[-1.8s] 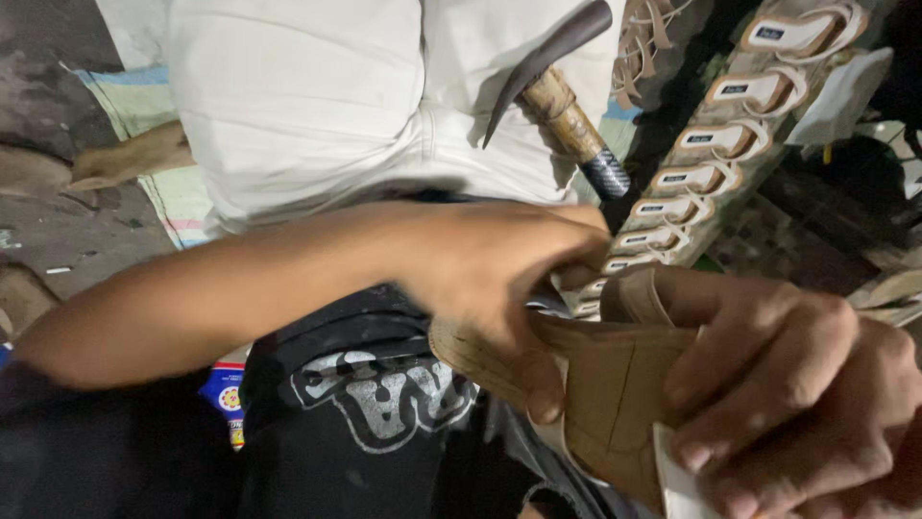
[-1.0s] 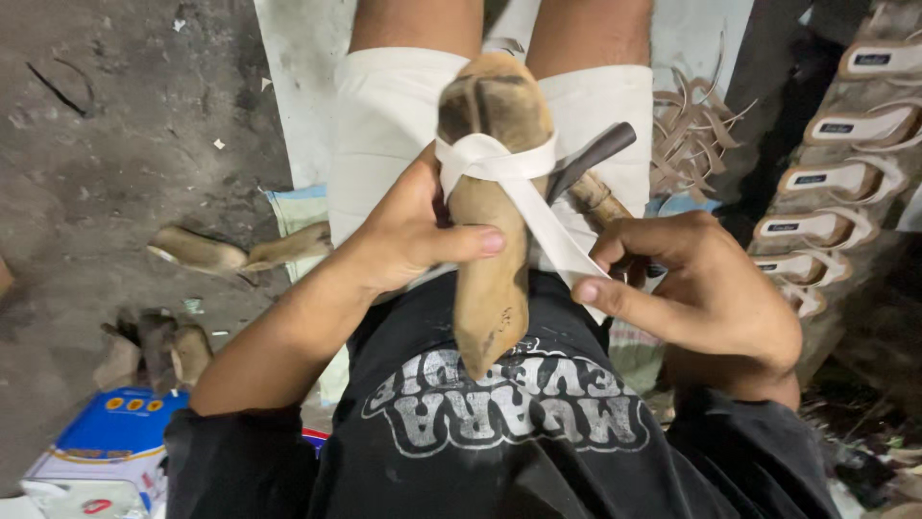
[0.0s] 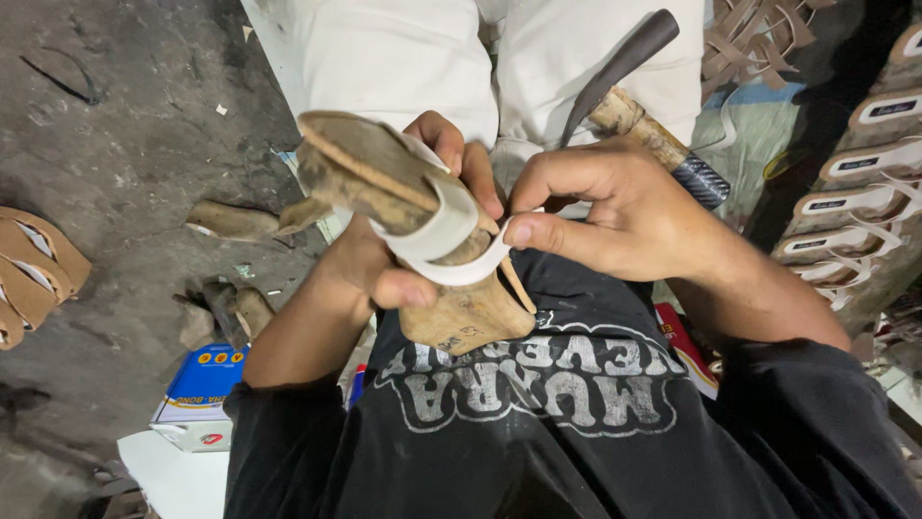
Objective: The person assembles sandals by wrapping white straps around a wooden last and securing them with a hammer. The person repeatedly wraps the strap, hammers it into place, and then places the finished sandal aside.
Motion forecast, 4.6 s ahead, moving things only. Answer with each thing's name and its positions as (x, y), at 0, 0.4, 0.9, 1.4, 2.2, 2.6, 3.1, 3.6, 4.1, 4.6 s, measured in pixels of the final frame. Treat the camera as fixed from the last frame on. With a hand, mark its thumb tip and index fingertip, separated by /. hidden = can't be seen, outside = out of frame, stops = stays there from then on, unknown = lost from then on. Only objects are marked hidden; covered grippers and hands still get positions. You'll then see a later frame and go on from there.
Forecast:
sandal with white straps: (432, 216) (417, 266) (484, 192) (554, 55) outside outside outside outside outside outside
wooden shoe last: (439, 281) (411, 328) (507, 328) (429, 189) outside outside outside outside outside hidden
hammer with wooden handle: (634, 127) (634, 127) (634, 127) (634, 127) (641, 148) outside (778, 290) (600, 74) outside (596, 15)
left hand: (428, 295)/(451, 177) (440, 361)/(469, 225) (434, 224)/(456, 25) (510, 112)/outside outside outside outside outside outside outside
right hand: (517, 236)/(525, 230) (524, 293)/(536, 268) (525, 301)/(456, 221) (536, 156)/(530, 40) (652, 196)/(677, 108) (630, 98)/(645, 54) (627, 143)/(628, 104) (576, 146)/(599, 78) (575, 86)/outside (588, 139)/(630, 49)

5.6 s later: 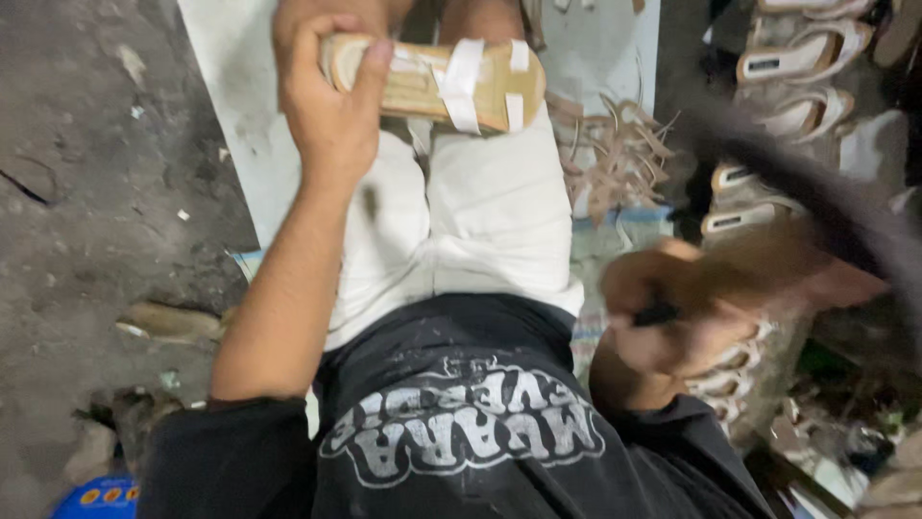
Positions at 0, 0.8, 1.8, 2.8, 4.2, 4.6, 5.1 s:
sandal with white straps: (435, 82) (443, 77) (456, 88) (475, 103) (350, 77) (408, 52) outside
wooden shoe last: hidden hidden hidden (522, 154) hidden (542, 105) (470, 123)
hammer with wooden handle: (771, 259) (715, 193) (825, 322) (524, 259) stops
left hand: (384, 44)/(351, 27) (378, 31)/(350, 21) (379, 53)/(359, 42) (456, 172)/outside outside outside (450, 78)/(452, 59)
right hand: (616, 270)/(631, 215) (693, 240)/(654, 219) (604, 198)/(625, 148) (525, 218)/(579, 143) (493, 102)/(465, 138) (505, 120)/(468, 140) outside

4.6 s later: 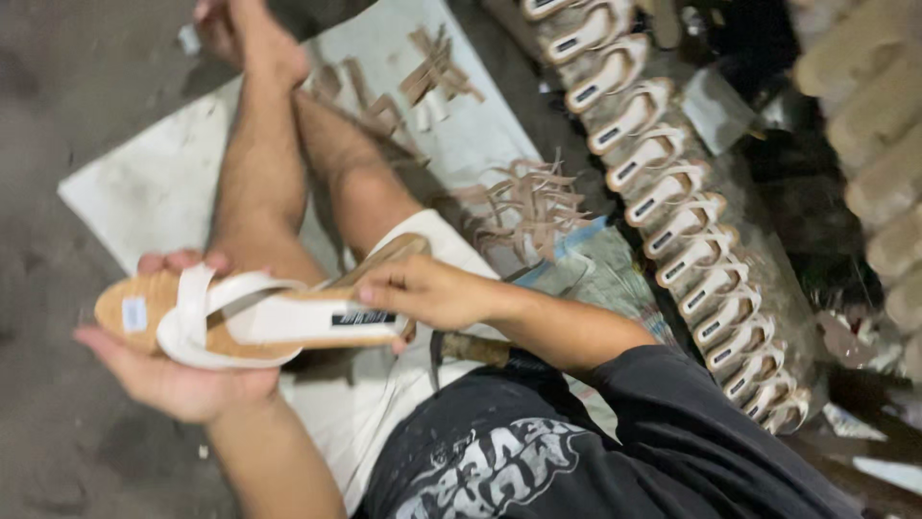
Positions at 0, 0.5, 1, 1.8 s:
sandal with white straps: (252, 314) outside outside outside
wooden shoe last: (383, 259) (353, 297) (360, 284) (361, 298)
left hand: (71, 339)/(163, 280) (330, 274)/(329, 258) (330, 264)/(333, 245) (340, 260)/(338, 245)
right hand: (360, 290)/(354, 312) outside outside outside

